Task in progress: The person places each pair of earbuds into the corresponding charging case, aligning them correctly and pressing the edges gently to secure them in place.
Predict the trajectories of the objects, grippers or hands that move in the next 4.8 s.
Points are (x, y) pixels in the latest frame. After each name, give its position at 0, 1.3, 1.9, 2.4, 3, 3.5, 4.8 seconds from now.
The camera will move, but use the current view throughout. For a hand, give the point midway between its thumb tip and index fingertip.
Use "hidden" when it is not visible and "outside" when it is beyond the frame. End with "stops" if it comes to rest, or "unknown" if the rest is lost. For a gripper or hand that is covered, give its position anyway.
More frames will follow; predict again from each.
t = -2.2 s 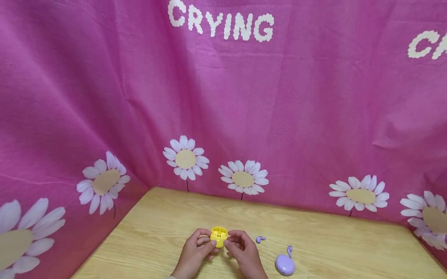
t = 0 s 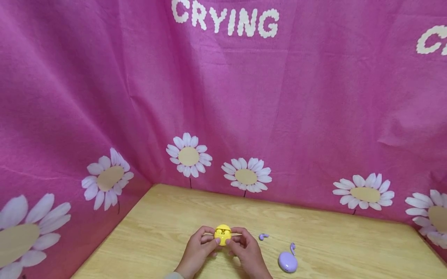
right hand: (230, 230) (229, 233) (229, 234) (230, 234) (229, 238) stops

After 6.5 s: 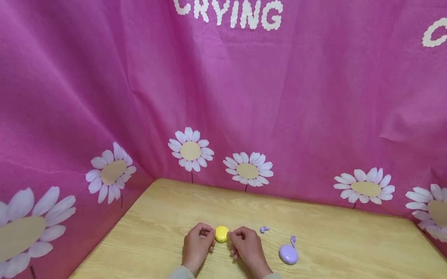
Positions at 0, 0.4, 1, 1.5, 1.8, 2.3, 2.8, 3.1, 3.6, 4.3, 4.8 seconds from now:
purple earbud charging case: (288, 254) (288, 254) (288, 254) (288, 254) (288, 254) (288, 254) (288, 254) (287, 255) (284, 255) (281, 253) (278, 253)
left hand: (218, 227) (219, 222) (256, 223) (273, 229) (275, 231) (279, 238) (281, 243) (282, 245) (280, 244) (278, 243) (276, 243)
right hand: (232, 231) (235, 228) (266, 226) (290, 231) (297, 234) (299, 243) (296, 247) (295, 249) (291, 248) (286, 247) (284, 247)

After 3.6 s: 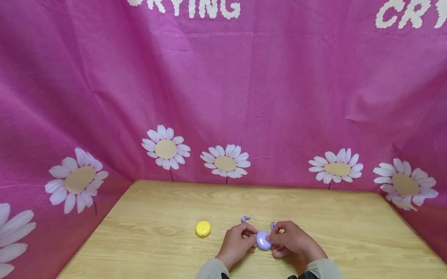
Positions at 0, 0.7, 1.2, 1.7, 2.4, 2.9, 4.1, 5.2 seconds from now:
purple earbud charging case: (263, 241) (261, 240) (257, 240) (251, 238) (251, 237) stops
left hand: (259, 232) (257, 231) (254, 231) (250, 228) (251, 235) stops
right hand: (269, 234) (265, 234) (262, 234) (255, 231) (255, 229) (255, 230) (258, 226) (288, 210)

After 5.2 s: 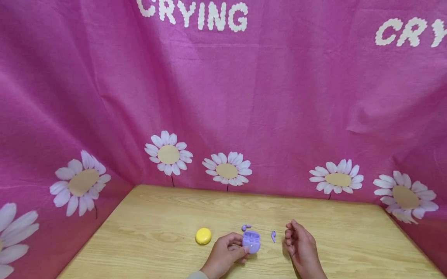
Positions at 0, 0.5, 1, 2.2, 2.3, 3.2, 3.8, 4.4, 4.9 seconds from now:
purple earbud: (273, 235) (273, 235) (272, 235) (272, 231) (272, 231) (266, 230) (264, 232) (261, 234) (259, 237)
right hand: (289, 219) (278, 224) (274, 228) (272, 225) (272, 224) (269, 224) (266, 227) (263, 229) (260, 232)

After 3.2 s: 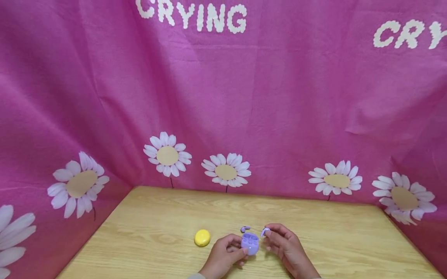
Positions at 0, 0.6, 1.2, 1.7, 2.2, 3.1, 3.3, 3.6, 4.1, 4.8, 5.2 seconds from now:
purple earbud: (265, 232) (263, 233) (260, 236) (258, 239) (257, 240) stops
right hand: (268, 225) (265, 228) (262, 230) (259, 234) (258, 235) (259, 234) (259, 234) (258, 235) (258, 235) (257, 234) (260, 232)

